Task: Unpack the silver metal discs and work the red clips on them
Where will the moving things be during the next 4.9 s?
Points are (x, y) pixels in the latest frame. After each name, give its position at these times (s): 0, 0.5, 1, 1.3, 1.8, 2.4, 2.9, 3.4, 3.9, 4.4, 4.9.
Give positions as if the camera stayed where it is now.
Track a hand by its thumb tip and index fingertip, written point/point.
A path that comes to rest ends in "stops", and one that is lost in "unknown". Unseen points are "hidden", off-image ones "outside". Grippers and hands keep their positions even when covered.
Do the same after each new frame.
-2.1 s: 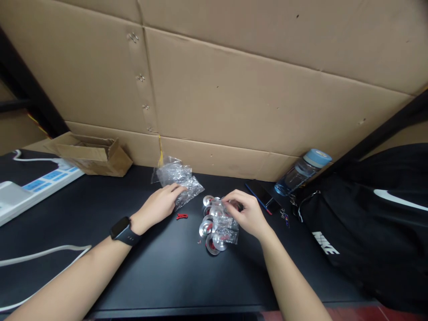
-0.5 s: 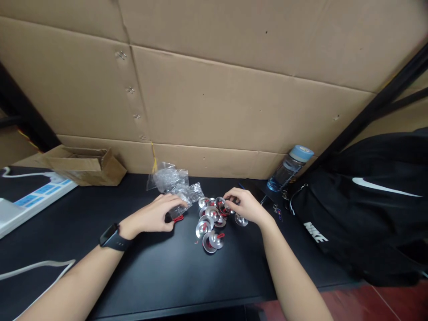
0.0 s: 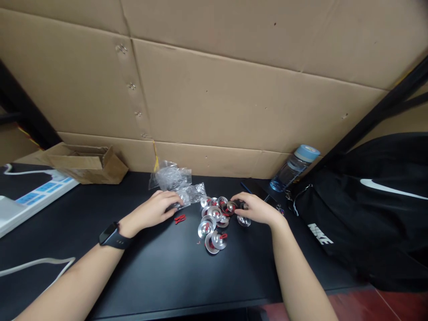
silver metal disc: (239, 205) (246, 209) (252, 221) (248, 218) (243, 213) (247, 216) hidden hidden hidden hidden hidden
right hand: (236, 211)/(230, 203) (246, 217)/(236, 202) (247, 206)/(241, 201) (253, 229)/(247, 215) (240, 227)/(231, 203) (251, 228)/(244, 212) (236, 222)/(228, 210) (234, 220)/(225, 203) (233, 215)/(225, 202) (239, 215)/(229, 204) (233, 208)/(224, 202)

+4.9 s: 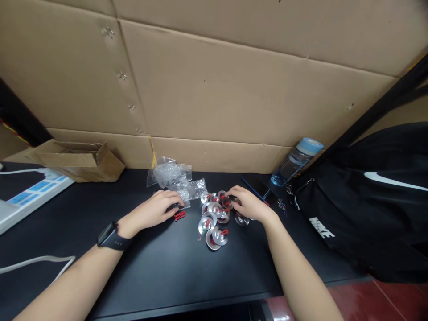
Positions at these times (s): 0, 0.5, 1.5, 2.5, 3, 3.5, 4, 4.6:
silver metal disc: (205, 225) (205, 225) (205, 225) (204, 225) (201, 210) (198, 213) (236, 183) (240, 190)
small red clip: hidden (207, 224) (207, 224) (203, 215) (200, 210) (201, 213) (169, 200) (158, 219)
left hand: (178, 207)/(183, 207) (187, 219)/(193, 217) (183, 215)/(182, 219) (190, 217)/(190, 219) (197, 212)/(200, 210) (193, 214)/(195, 216) (166, 203)/(166, 205) (156, 216)/(159, 213)
right hand: (234, 204)/(224, 198) (249, 193)/(240, 190) (263, 198)/(263, 188) (208, 223)/(205, 221) (205, 209)/(205, 210) (195, 227)/(196, 200) (230, 190)/(233, 178) (235, 192)/(235, 188)

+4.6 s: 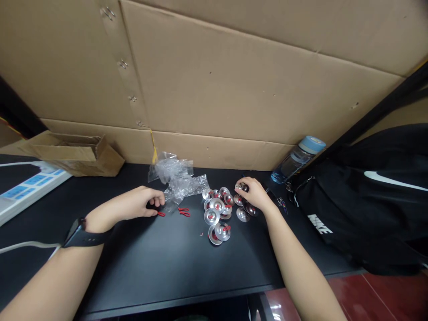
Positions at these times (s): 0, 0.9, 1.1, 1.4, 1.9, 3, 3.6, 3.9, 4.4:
silver metal disc: (211, 217) (211, 217) (211, 217) (211, 217) (209, 213) (203, 217) (203, 221) (210, 214) (239, 189)
pair of small red clips: (184, 212) (185, 212) (179, 210) (161, 211) hidden (158, 211) stops
small red clip: (211, 217) hidden hidden hidden hidden (199, 217) (201, 224) (196, 218) (184, 213)
left hand: (158, 211)/(161, 208) (184, 213)/(187, 211) (179, 208)/(179, 210) (160, 205)/(162, 208) (168, 214)/(170, 213) (199, 218)/(198, 221) (197, 224)/(199, 225) (192, 217)/(193, 219) (179, 212)/(181, 216)
right hand: (237, 189)/(236, 185) (211, 221)/(208, 220) (211, 220)/(209, 220) (210, 219)/(210, 220) (211, 212)/(210, 214) (199, 234)/(195, 207) (202, 235)/(198, 212) (209, 223)/(204, 205) (233, 192)/(231, 184)

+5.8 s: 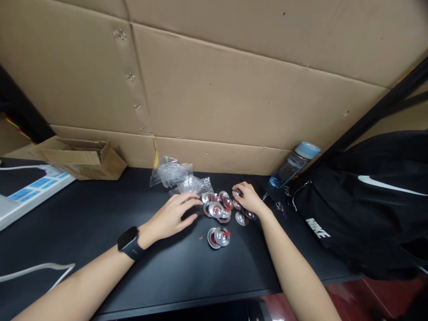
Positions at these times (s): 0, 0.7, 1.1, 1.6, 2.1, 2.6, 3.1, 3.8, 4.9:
silver metal disc: (215, 210) (215, 210) (208, 211) (204, 214) (197, 220) (194, 218) (182, 208) (182, 207) (185, 211)
small red clip: (217, 210) (217, 210) (211, 212) (204, 215) (197, 220) (188, 216) (179, 210) (184, 206) (185, 209)
left hand: (195, 215)/(203, 206) (199, 224)/(211, 214) (199, 223)/(210, 215) (198, 222)/(205, 220) (198, 229)/(198, 224) (197, 219)/(201, 221) (185, 205)/(189, 205) (187, 209)/(191, 207) (187, 211)/(190, 211)
right hand: (235, 194)/(232, 191) (232, 191)/(229, 190) (216, 220)/(211, 211) (218, 212)/(217, 211) (217, 212)/(220, 213) (217, 212)/(220, 213) (219, 213)/(220, 213) stops

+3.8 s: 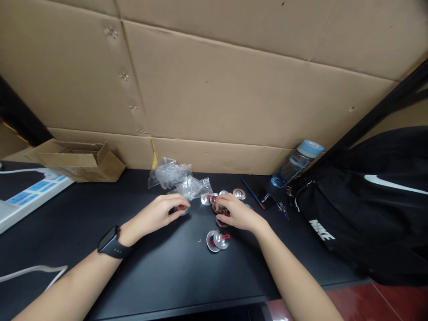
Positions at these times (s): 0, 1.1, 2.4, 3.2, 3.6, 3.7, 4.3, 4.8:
silver metal disc: (181, 209) (183, 213) (191, 220) (187, 218) (188, 219) (187, 220) (184, 214) (169, 206)
small red clip: (183, 208) (183, 211) hidden (187, 218) (186, 218) (186, 218) (186, 223) (173, 216)
left hand: (185, 211)/(190, 209) (185, 213)/(189, 213) (193, 221)/(196, 224) (186, 217)/(189, 219) (190, 222)/(191, 223) (191, 221)/(191, 224) (190, 211)/(186, 216) (175, 204)/(172, 209)
right hand: (218, 216)/(220, 215) (219, 217)/(219, 215) (218, 216)/(214, 210) (217, 215)/(212, 204) (215, 213)/(211, 200) (215, 214)/(211, 201) stops

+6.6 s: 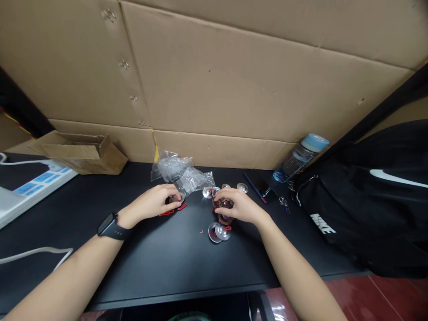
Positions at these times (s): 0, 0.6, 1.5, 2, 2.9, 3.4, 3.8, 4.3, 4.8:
small clear plastic bag: (198, 180) (198, 180) (198, 180) (198, 180) (199, 178) (181, 175) stops
heap of empty clear plastic bags: (172, 167) (172, 167) (172, 167) (172, 167) (171, 167) (152, 169) stops
silver metal disc: (177, 198) (174, 191) (226, 187) (228, 181) (220, 179) stops
silver metal disc: (222, 204) (223, 203) (247, 180) (259, 175) (250, 178) (251, 178) (232, 186) (198, 202) (197, 208)
left hand: (182, 203)/(180, 203) (180, 191)/(181, 192) (225, 182)/(227, 183) (227, 178)/(232, 178) (193, 184)/(204, 181) (180, 201)/(188, 195) (175, 203)/(174, 207) (196, 207)/(200, 200) (185, 208)/(187, 209)
right hand: (215, 212)/(214, 204) (216, 211)/(215, 203) (241, 183)/(243, 175) (251, 176)/(254, 169) (245, 180)/(247, 174) (245, 181)/(246, 174) (230, 192)/(230, 177) (198, 212)/(205, 206) (199, 215)/(198, 199)

